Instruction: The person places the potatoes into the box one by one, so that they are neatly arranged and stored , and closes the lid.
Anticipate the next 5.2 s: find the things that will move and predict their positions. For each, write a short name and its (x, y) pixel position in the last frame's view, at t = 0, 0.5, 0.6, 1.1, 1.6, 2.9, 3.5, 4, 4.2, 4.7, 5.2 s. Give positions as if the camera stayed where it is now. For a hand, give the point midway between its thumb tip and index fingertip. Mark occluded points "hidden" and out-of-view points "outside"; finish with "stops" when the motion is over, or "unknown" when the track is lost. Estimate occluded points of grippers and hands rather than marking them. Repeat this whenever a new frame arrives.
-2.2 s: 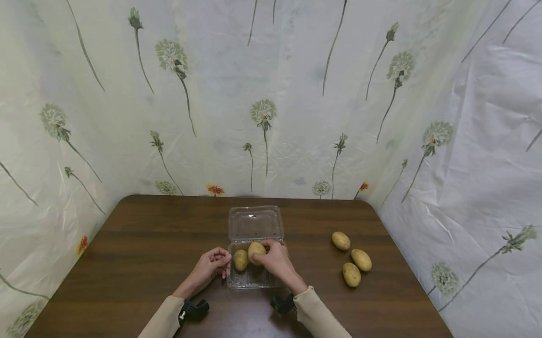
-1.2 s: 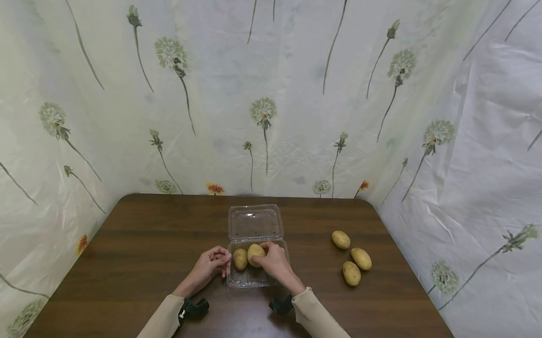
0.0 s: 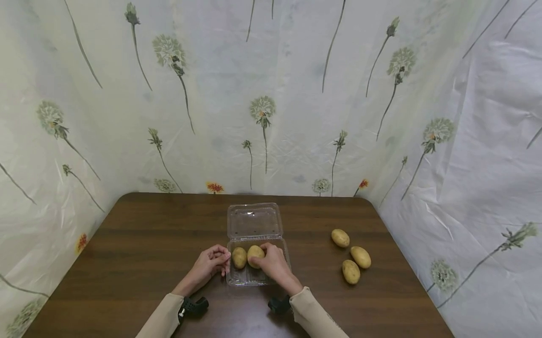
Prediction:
right hand: (266, 251) (266, 249) (267, 248) (266, 247) (267, 246) (282, 239) (296, 239) (308, 243) (312, 243) (326, 244) (339, 242)

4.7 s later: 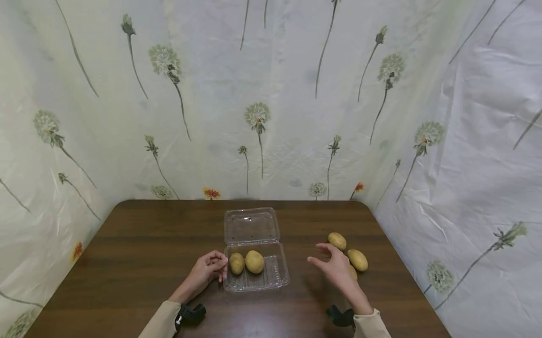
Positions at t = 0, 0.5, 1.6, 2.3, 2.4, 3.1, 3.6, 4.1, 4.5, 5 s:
oval yellow-brown potato: (352, 274) (352, 274) (352, 274) (347, 275) (346, 275) (343, 275) stops
right hand: (322, 247) (335, 245) (345, 250) (350, 260) (351, 261) (347, 265) stops

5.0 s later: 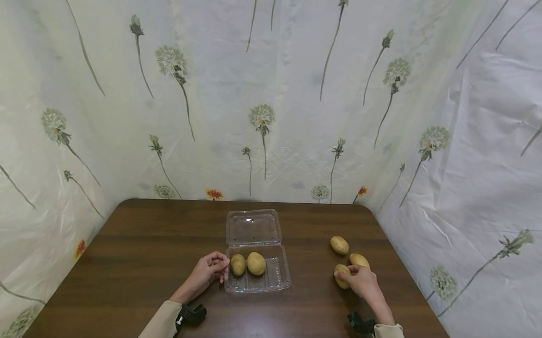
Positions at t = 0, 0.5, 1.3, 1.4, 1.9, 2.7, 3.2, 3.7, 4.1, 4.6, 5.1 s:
oval yellow-brown potato: (342, 276) (342, 274) (336, 270) (335, 270) (331, 267) (320, 263) (312, 261) (306, 257) (301, 255) (292, 251) (287, 250)
right hand: (349, 266) (348, 266) (343, 261) (342, 261) (338, 259) (327, 256) (320, 252) (314, 249) (309, 246) (300, 243) (294, 243)

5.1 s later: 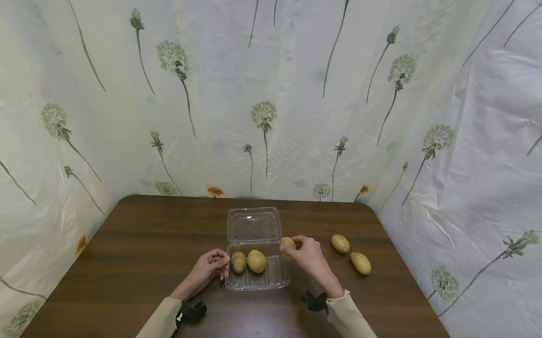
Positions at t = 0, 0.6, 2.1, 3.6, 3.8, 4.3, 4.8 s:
oval yellow-brown potato: (288, 249) (279, 251) (270, 255) stops
right hand: (295, 241) (287, 244) (278, 248) (278, 246) (277, 248) (277, 251) (278, 253)

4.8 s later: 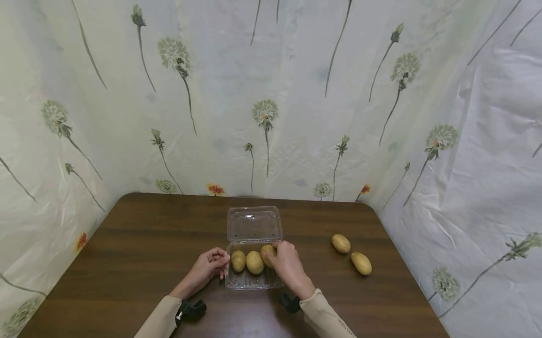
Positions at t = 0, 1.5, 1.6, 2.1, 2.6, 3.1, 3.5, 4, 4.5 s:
right hand: (279, 252) (276, 249) (277, 247) (279, 244) (285, 240) (298, 240) (306, 241) (314, 243) (322, 243)

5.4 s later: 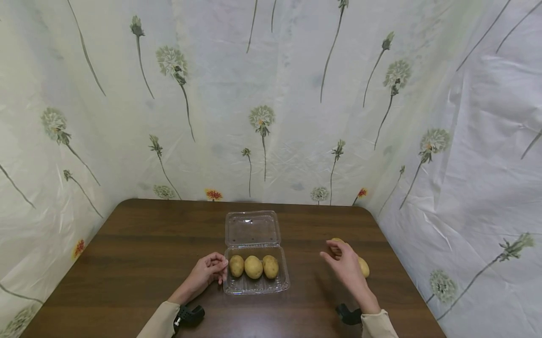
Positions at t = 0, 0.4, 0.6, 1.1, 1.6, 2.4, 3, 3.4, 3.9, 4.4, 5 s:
long yellow potato: (362, 268) (362, 268) (362, 268) (362, 268) (362, 268) (359, 267) (358, 266) (357, 267) (356, 264) (352, 261) (334, 255)
right hand: (332, 243) (345, 242) (349, 242) (357, 243) (361, 246) (365, 254) (365, 258) (365, 260) (363, 258) (358, 256) (341, 248)

